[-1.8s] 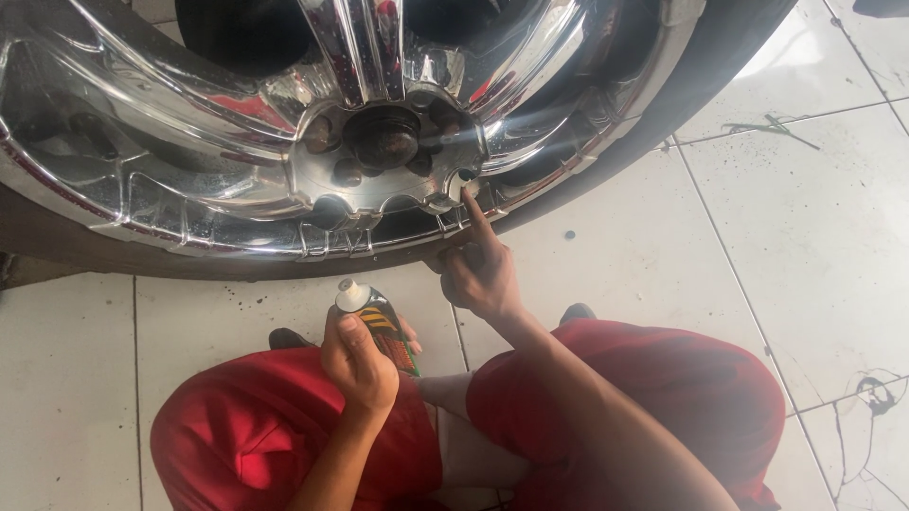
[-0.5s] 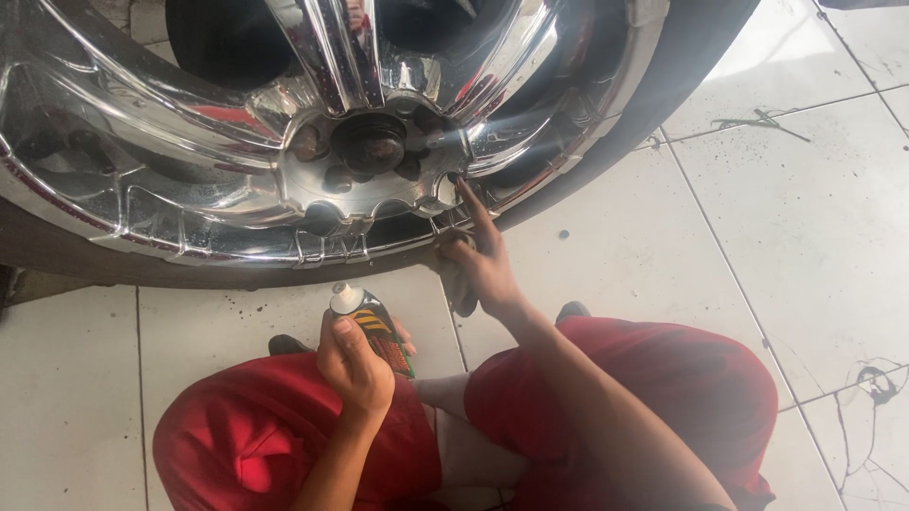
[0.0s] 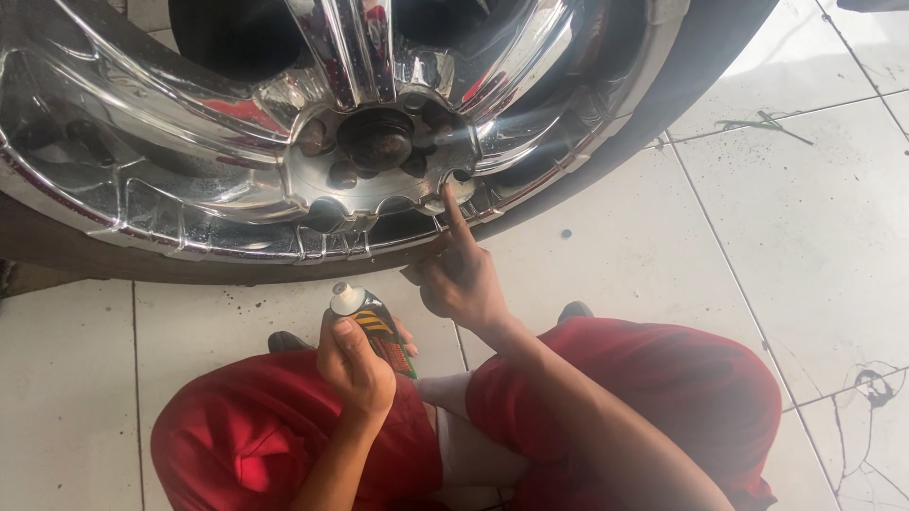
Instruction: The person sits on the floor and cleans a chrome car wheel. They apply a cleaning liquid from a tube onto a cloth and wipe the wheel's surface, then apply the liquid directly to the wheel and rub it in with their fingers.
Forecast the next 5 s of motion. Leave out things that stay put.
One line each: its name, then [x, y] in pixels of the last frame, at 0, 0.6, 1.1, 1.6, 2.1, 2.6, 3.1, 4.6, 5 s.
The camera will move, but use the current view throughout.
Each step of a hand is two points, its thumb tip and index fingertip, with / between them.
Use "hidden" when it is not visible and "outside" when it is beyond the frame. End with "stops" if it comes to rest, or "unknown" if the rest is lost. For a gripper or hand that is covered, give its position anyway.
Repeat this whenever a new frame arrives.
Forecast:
small dirty cloth: [429, 270] [449, 262] [467, 261] [478, 270] [433, 270] [428, 288] [437, 290] [471, 270] [483, 201]
right hand: [433, 265]/[453, 190] [446, 252]/[486, 178] [461, 245]/[484, 172] [462, 242]/[484, 175] [445, 256]/[466, 186] [437, 255]/[466, 179] [426, 252]/[461, 175] [461, 238]/[472, 192] [505, 180]/[509, 184]

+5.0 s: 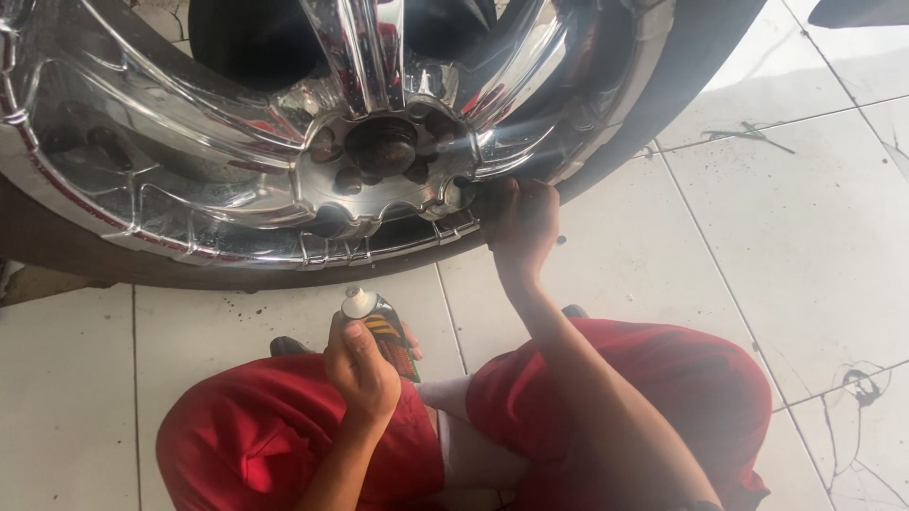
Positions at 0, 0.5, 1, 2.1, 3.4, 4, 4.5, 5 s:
polish tube with white nozzle: [382, 331] [382, 328] [383, 324] [387, 318] [392, 324] [400, 316] stops
small dirty cloth: [490, 206] [473, 201] [482, 201] [465, 235] [466, 211] [470, 204] [454, 210] [467, 216]
left hand: [351, 329]/[384, 315] [349, 324]/[382, 312] [350, 323]/[384, 313] [355, 313]/[387, 308] [360, 314]/[393, 310] [369, 307]/[401, 303] stops
right hand: [511, 185]/[515, 189] [472, 215]/[475, 176] [490, 204]/[483, 181] [456, 233]/[464, 223] [466, 206]/[474, 205] [464, 190]/[470, 192] [464, 198]/[466, 201] [479, 202]/[478, 198]

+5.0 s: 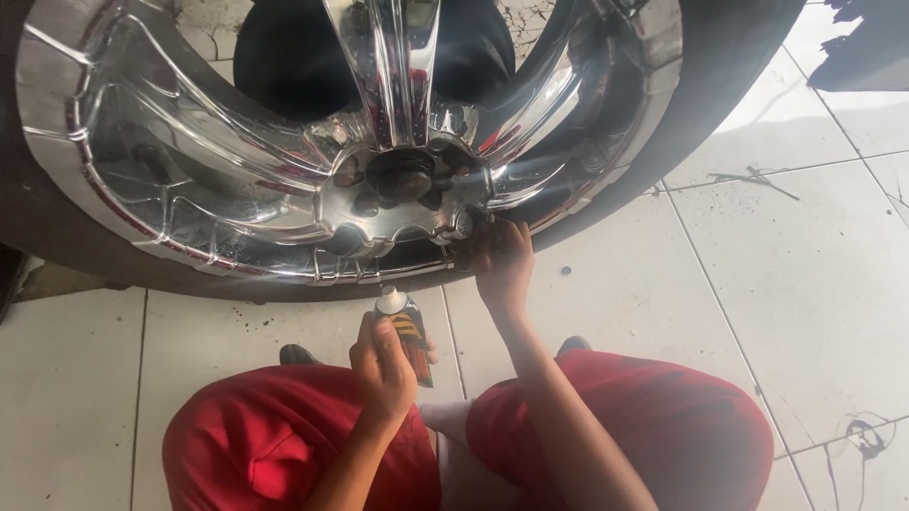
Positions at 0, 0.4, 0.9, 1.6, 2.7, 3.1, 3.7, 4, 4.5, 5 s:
small dirty cloth: [474, 238] [476, 234] [482, 233] [468, 219] [473, 227] [475, 233] [471, 227] [470, 237] [467, 230] [466, 227]
right hand: [487, 226]/[486, 222] [491, 227]/[487, 218] [485, 233]/[482, 221] [471, 209]/[470, 209] [484, 223]/[480, 215] [486, 232]/[482, 221] [483, 233]/[484, 221] [481, 237]/[479, 224] [482, 232]/[477, 214] [477, 229]/[476, 212]

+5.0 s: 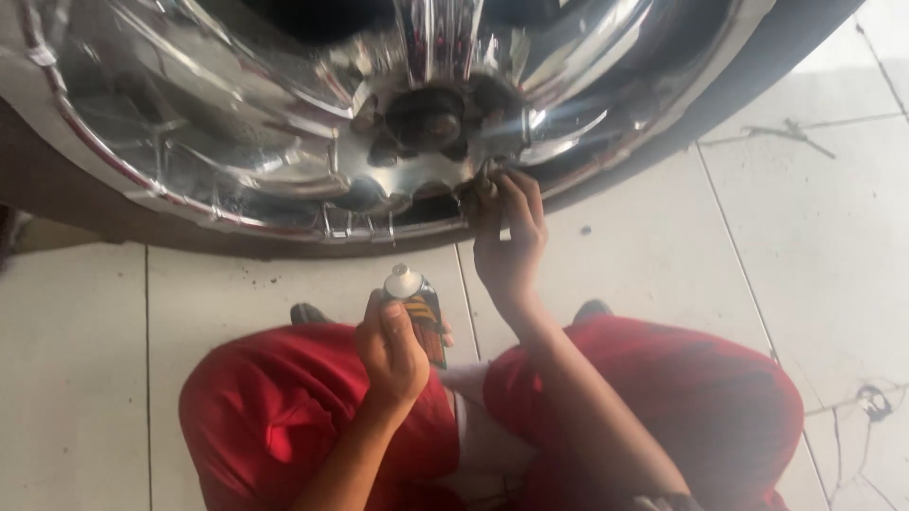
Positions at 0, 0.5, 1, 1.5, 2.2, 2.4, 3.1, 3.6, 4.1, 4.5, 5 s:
small dirty cloth: [480, 193] [483, 191] [489, 200] [484, 192] [495, 194] [509, 187] [540, 182] [517, 185] [511, 187] [488, 186] [494, 197]
right hand: [492, 195]/[492, 176] [501, 192]/[499, 174] [509, 192]/[507, 171] [499, 188]/[493, 178] [517, 194]/[536, 184] [526, 188]/[532, 169] [539, 188]/[555, 167] [508, 188]/[526, 175] [509, 200]/[511, 180] [487, 195]/[487, 175] [494, 193]/[499, 173]

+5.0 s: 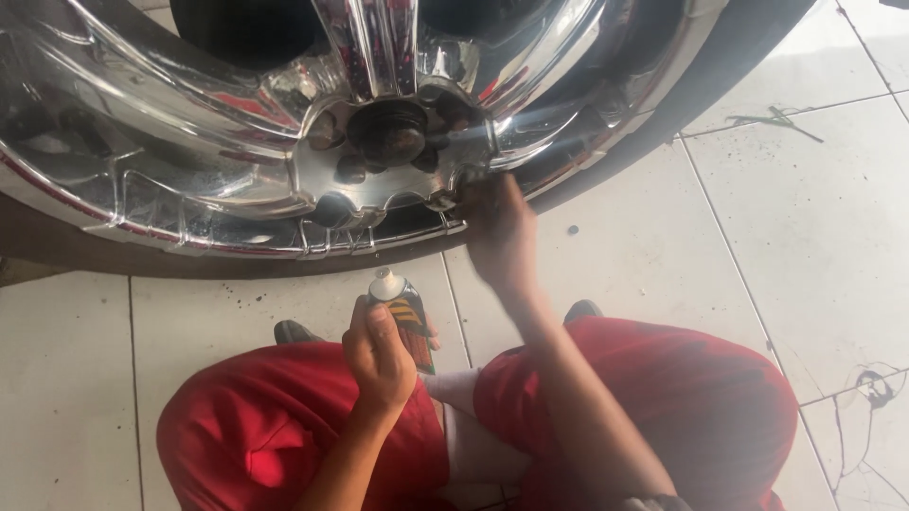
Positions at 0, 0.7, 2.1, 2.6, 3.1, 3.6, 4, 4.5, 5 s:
left hand: [374, 306]/[407, 303] [383, 306]/[411, 303] [392, 304]/[420, 302] [392, 305]/[419, 304] [395, 305]/[421, 302] [390, 307]/[417, 304] [393, 307]/[421, 303] [389, 308]/[414, 303] [397, 305]/[425, 301]
right hand: [476, 192]/[479, 171] [482, 203]/[476, 178] [470, 188]/[469, 180] [478, 182]/[477, 169] [472, 172]/[472, 168] [472, 176]/[472, 175] [476, 182]/[476, 176] [484, 180]/[475, 164] [473, 197]/[464, 187]

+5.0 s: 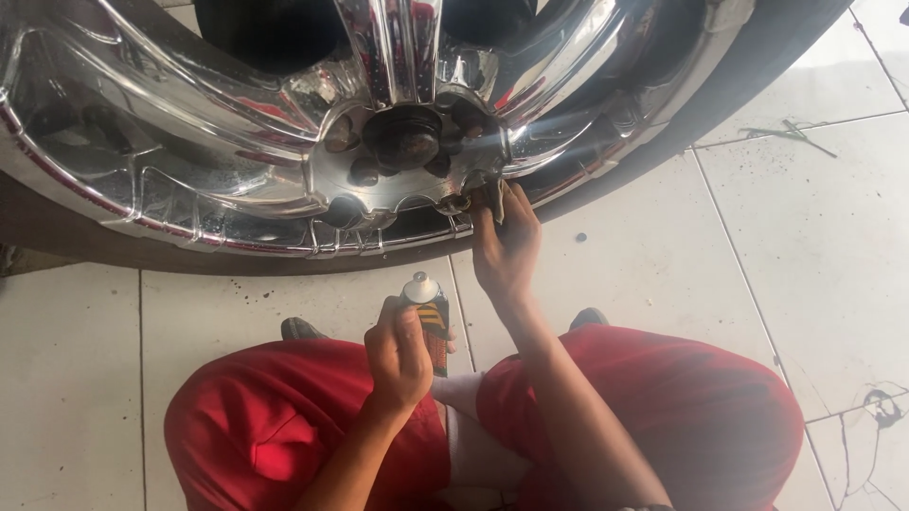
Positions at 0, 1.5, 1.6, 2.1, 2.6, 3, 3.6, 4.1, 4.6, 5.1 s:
small dirty cloth: [489, 199] [466, 223] [485, 218] [478, 199] [468, 213] [464, 213] [480, 201] [487, 200] [473, 211] [484, 203]
right hand: [481, 203]/[472, 193] [467, 240]/[468, 226] [475, 234]/[479, 216] [478, 220]/[476, 180] [467, 230]/[467, 194] [463, 235]/[465, 210] [475, 229]/[472, 203] [484, 213]/[479, 192] [475, 230]/[478, 200] [477, 228]/[477, 208]

